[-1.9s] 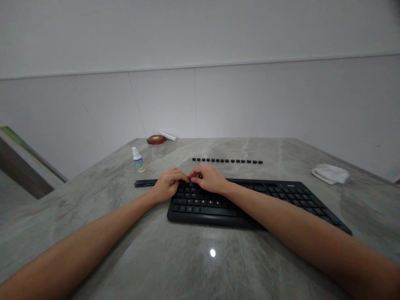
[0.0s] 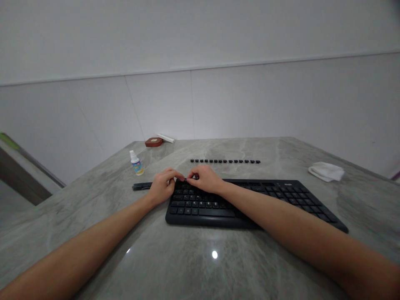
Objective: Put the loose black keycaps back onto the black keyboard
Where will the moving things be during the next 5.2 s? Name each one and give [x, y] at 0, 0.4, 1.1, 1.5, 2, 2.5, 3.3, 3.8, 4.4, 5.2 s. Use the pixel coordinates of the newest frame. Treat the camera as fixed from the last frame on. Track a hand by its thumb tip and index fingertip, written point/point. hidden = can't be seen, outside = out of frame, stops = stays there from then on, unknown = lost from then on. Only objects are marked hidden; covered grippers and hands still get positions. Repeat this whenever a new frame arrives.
black keycap: [192, 161] [192, 161] [192, 161] [192, 161] [192, 161] [192, 161] [192, 161] [192, 161] [188, 159] [194, 179]
left hand: [172, 180]/[183, 181] [173, 182]/[184, 182] [171, 181]/[184, 180] [172, 183]/[186, 184] [175, 183]/[185, 186] [174, 184]/[184, 182] [176, 182]/[186, 185] [186, 163]/[188, 160] [188, 160]/[190, 160] [191, 182]/[191, 181]
right hand: [189, 180]/[187, 182] [189, 181]/[188, 183] [189, 181]/[189, 183] [189, 180]/[190, 183] [195, 183]/[193, 187] [194, 184]/[190, 184] [197, 179]/[190, 180] [208, 180]/[201, 180] [209, 179]/[202, 180] [205, 185]/[196, 184]

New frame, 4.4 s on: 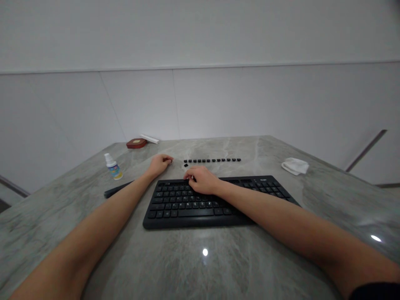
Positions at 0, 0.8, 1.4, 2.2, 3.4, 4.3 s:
black keycap: [171, 161] [175, 182] [174, 184] [173, 184] hidden hidden
left hand: [171, 162]/[174, 161] [172, 184]/[172, 184] [172, 186]/[172, 188] [172, 185]/[172, 187] [173, 186]/[173, 187] [171, 183]/[172, 189]
right hand: [191, 181]/[184, 182] [186, 187]/[177, 187] [185, 188]/[176, 189] [185, 188]/[175, 189] [184, 187]/[171, 188] [185, 188]/[172, 186]

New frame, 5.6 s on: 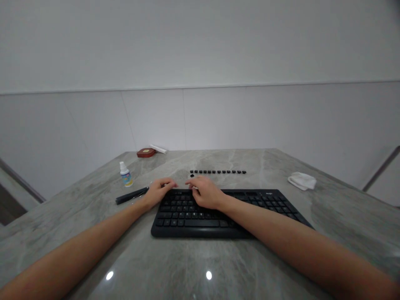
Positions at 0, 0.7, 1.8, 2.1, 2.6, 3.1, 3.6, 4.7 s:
black keycap: [192, 176] [192, 175] [188, 184] [188, 183] [188, 183] [187, 184] [185, 189] [185, 188]
left hand: [176, 184]/[177, 189] [192, 178]/[194, 176] [190, 188]/[190, 184] [189, 187]/[188, 183] [188, 187]/[192, 183] [187, 183]/[186, 183] [188, 188]/[188, 189] [185, 189]/[185, 189]
right hand: [194, 190]/[184, 184] [201, 180]/[195, 180] [192, 184]/[193, 189] [193, 185]/[190, 184] [191, 186]/[191, 185] [189, 187]/[192, 188] [187, 191]/[191, 191] [187, 187]/[188, 189]

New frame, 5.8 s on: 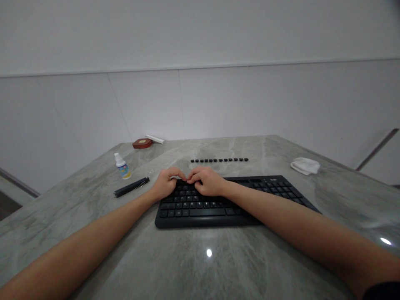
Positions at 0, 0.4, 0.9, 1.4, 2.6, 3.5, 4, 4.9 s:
black keycap: [193, 161] [193, 161] [193, 161] [193, 161] [193, 161] [193, 161] [193, 161] [188, 175]
left hand: [173, 183]/[185, 182] [174, 183]/[185, 185] [175, 183]/[184, 187] [175, 183]/[184, 187] [176, 182]/[184, 187] [176, 183]/[185, 187] [174, 171]/[179, 169] [188, 174]/[186, 175]
right hand: [197, 183]/[188, 187] [203, 178]/[193, 170] [201, 182]/[192, 182] [201, 184]/[194, 186] [205, 179]/[195, 178] [201, 184]/[191, 184] [199, 185]/[192, 187] [202, 174]/[195, 172]

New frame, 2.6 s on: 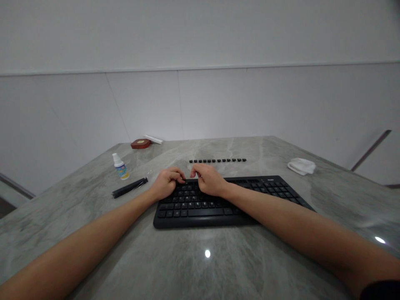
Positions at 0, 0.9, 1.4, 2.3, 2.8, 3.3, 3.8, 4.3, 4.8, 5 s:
black keycap: [191, 162] [191, 162] [191, 162] [187, 175] [190, 179] stops
left hand: [174, 183]/[182, 187] [175, 183]/[184, 188] [172, 171]/[177, 169] [186, 175]/[184, 175] [187, 182]/[188, 181] [186, 182]/[187, 178] [186, 182]/[188, 182] [177, 182]/[188, 181] stops
right hand: [203, 180]/[194, 179] [199, 184]/[189, 185] [197, 185]/[190, 188] [200, 174]/[194, 172] [193, 183]/[189, 180] [192, 182]/[188, 179] [192, 182]/[189, 181] stops

